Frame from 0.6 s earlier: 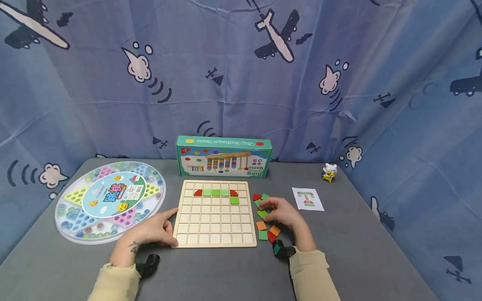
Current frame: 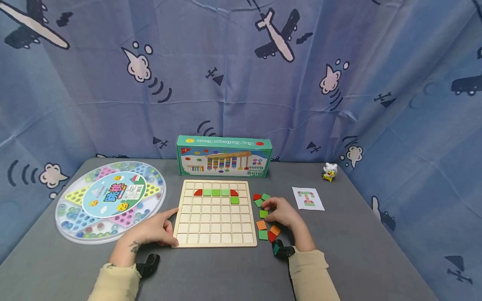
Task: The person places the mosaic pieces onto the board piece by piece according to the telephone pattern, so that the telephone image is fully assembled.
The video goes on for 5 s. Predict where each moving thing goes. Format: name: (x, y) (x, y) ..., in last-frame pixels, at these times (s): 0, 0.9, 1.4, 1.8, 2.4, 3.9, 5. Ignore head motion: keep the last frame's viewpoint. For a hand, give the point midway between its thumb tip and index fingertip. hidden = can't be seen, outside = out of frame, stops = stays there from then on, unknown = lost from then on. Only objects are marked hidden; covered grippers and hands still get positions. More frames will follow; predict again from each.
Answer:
light green square tile: (264, 214) (221, 190) (199, 197) (197, 198) stops
right hand: (272, 213) (231, 188) (208, 194) (208, 196) (206, 197) (283, 220) (282, 227)

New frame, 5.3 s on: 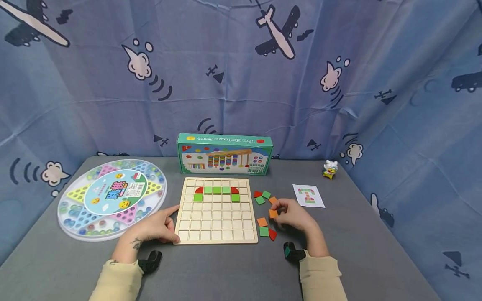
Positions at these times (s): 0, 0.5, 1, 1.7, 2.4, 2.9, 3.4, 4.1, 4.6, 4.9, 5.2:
orange square tile: (273, 214) (254, 190) (224, 183) (218, 190) (217, 197) stops
orange square tile: (273, 200) (273, 200) (273, 200) (273, 200) (273, 200) (273, 200) (273, 200) (274, 201) (273, 201) (272, 199) (260, 191)
right hand: (281, 215) (261, 191) (232, 184) (226, 190) (225, 195) (250, 183) (282, 191) (282, 200) (282, 200) (280, 197) (269, 190)

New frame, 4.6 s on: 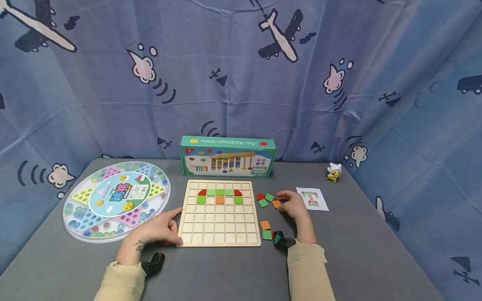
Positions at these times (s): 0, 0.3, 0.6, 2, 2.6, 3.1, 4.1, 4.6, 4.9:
orange square tile: (276, 204) (275, 201) (263, 194) (220, 207) stops
right hand: (285, 202) (283, 199) (272, 192) (228, 206) (236, 196) (269, 197) (274, 222) stops

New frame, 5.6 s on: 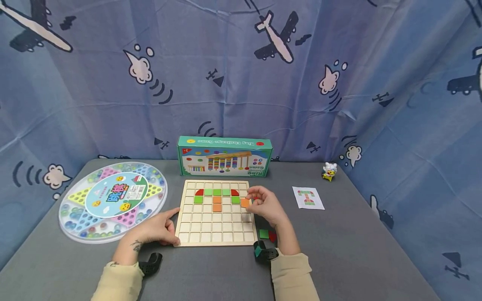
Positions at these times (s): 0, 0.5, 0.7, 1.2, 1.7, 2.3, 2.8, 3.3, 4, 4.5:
orange square tile: (246, 203) (221, 206) (219, 210) (217, 215) stops
red quarter-circle tile: (273, 237) (273, 237) (273, 237) (273, 237) (273, 237) (273, 237) (273, 237) (272, 238) (271, 230) (276, 223)
right hand: (255, 201) (231, 204) (229, 208) (227, 214) (229, 203) (270, 190) (279, 208) (281, 229) (283, 233) (284, 219)

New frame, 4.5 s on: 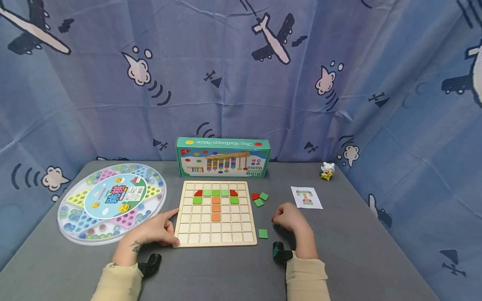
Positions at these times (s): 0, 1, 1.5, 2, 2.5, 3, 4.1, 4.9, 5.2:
red quarter-circle tile: (274, 222) (229, 203) (225, 216) stops
red quarter-circle tile: (255, 196) (255, 196) (255, 196) (255, 196) (255, 196) (255, 196) (253, 194) (232, 184) (211, 196)
right hand: (282, 218) (235, 203) (232, 214) (231, 214) (240, 200) (236, 208) (260, 196) (239, 183) (219, 193)

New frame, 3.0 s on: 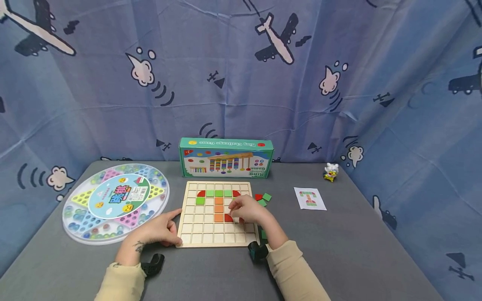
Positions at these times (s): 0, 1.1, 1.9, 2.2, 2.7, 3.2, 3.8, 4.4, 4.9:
red quarter-circle tile: (258, 197) (256, 195) (235, 185) (214, 197) (208, 214) (208, 219) stops
right hand: (239, 209) (263, 197) (241, 183) (222, 194) (218, 213) (218, 217) (220, 211) (267, 207) (272, 223)

